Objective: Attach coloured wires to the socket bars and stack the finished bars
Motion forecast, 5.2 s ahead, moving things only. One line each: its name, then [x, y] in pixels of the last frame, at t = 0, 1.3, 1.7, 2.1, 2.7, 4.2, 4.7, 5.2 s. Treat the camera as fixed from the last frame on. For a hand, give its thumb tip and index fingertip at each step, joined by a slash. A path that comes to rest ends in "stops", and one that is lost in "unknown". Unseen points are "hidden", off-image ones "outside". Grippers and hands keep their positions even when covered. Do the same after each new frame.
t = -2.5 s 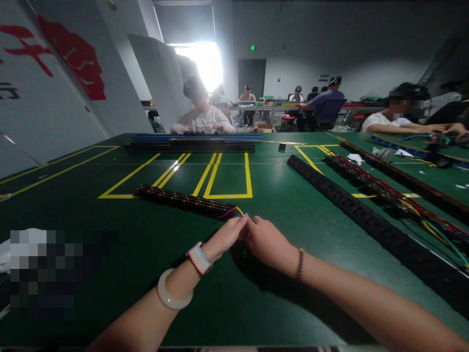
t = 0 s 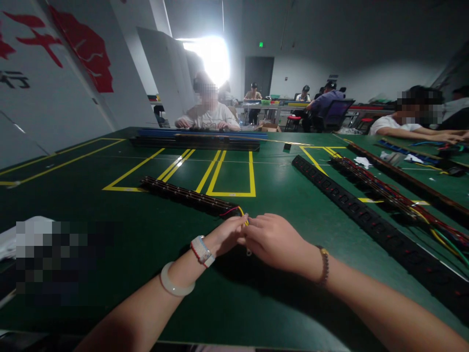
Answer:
left hand: [251, 216]/[254, 223] [247, 214]/[253, 218] [248, 216]/[249, 220] [249, 216]/[255, 217] [249, 216]/[252, 216] [253, 225]/[258, 219] [252, 219]/[247, 224] [243, 226]/[238, 228]
right hand: [240, 241]/[243, 240] [273, 201]/[272, 205] [274, 202]/[276, 203] [264, 203]/[262, 203] [248, 231]/[246, 229] [236, 200]/[231, 192] [264, 210]/[257, 209] [262, 212]/[257, 211]

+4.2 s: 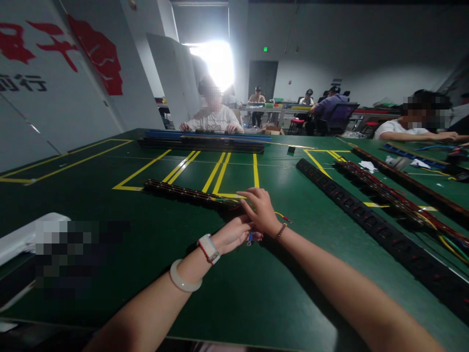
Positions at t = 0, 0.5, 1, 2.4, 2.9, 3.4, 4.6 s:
left hand: [259, 226]/[263, 220] [258, 220]/[252, 225] [248, 227]/[243, 229] [249, 207]/[246, 209] [252, 227]/[249, 217] [256, 222]/[247, 232] [254, 221]/[251, 229]
right hand: [242, 201]/[237, 193] [268, 212]/[262, 211] [266, 213]/[261, 213] [263, 216]/[261, 217] [256, 227]/[259, 225] [263, 221]/[258, 221] [244, 203]/[249, 194]

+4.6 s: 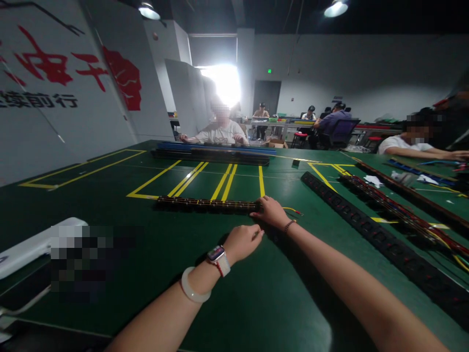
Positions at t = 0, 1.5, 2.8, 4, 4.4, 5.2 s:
short black socket bar with yellow and blue wires: [210, 205] [234, 176] stops
long black socket bar with red and blue wires: [377, 236] [377, 236] [407, 215] [208, 208] [206, 211] [190, 207]
left hand: [262, 233]/[259, 240] [260, 231]/[261, 238] [262, 232]/[260, 241] [261, 239]/[267, 233] [258, 229]/[262, 217] [266, 232]/[267, 230]
right hand: [251, 214]/[257, 205] [313, 207]/[313, 194] [394, 217]/[399, 205] [221, 218]/[221, 204] [277, 215]/[276, 207] [273, 234]/[278, 238]

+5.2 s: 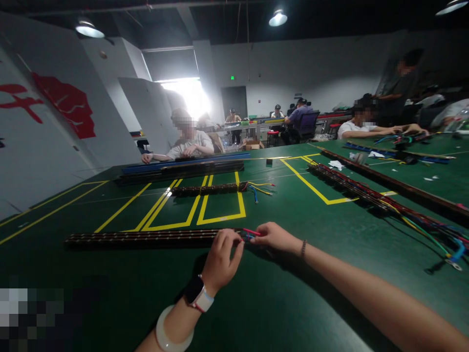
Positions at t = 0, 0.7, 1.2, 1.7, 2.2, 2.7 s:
left hand: [241, 243]/[243, 241] [263, 255]/[268, 282] [251, 241]/[257, 244] [248, 241]/[255, 245] [248, 241]/[253, 251] [245, 243]/[250, 254]
right hand: [252, 242]/[258, 244] [249, 246]/[253, 250] [252, 250]/[249, 247] [250, 263]/[243, 252] [251, 262]/[255, 254] [254, 233]/[265, 237]

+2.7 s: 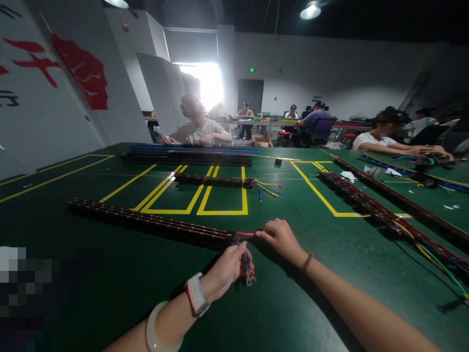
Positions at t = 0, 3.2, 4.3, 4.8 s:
long black socket bar with red and blue wires: [152, 223] [156, 216] [153, 214] [151, 213]
left hand: [244, 242]/[249, 255] [254, 236]/[257, 247] [250, 232]/[251, 234] [250, 232]/[252, 240]

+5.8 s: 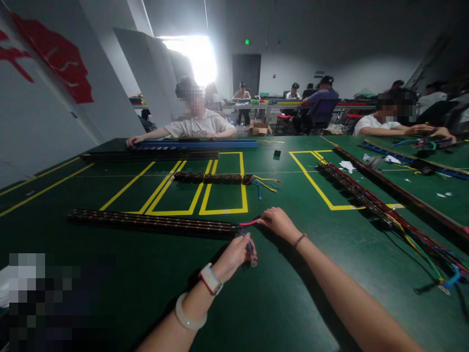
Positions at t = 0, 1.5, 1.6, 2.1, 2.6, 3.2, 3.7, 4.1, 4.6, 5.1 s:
left hand: [250, 234]/[253, 244] [248, 230]/[253, 243] [248, 230]/[253, 241] [249, 233]/[254, 233] [250, 235]/[256, 236] [251, 233]/[254, 237] [250, 231]/[257, 237] [250, 232]/[254, 242] [249, 232]/[254, 235] [248, 233]/[248, 246]
right hand: [257, 222]/[262, 222] [247, 257]/[249, 221] [248, 257]/[250, 221] [256, 237]/[256, 233] [255, 240]/[250, 238] [256, 253]/[255, 238] [258, 236]/[265, 241] [256, 220]/[259, 223] [256, 222]/[258, 222] [255, 223]/[257, 220]

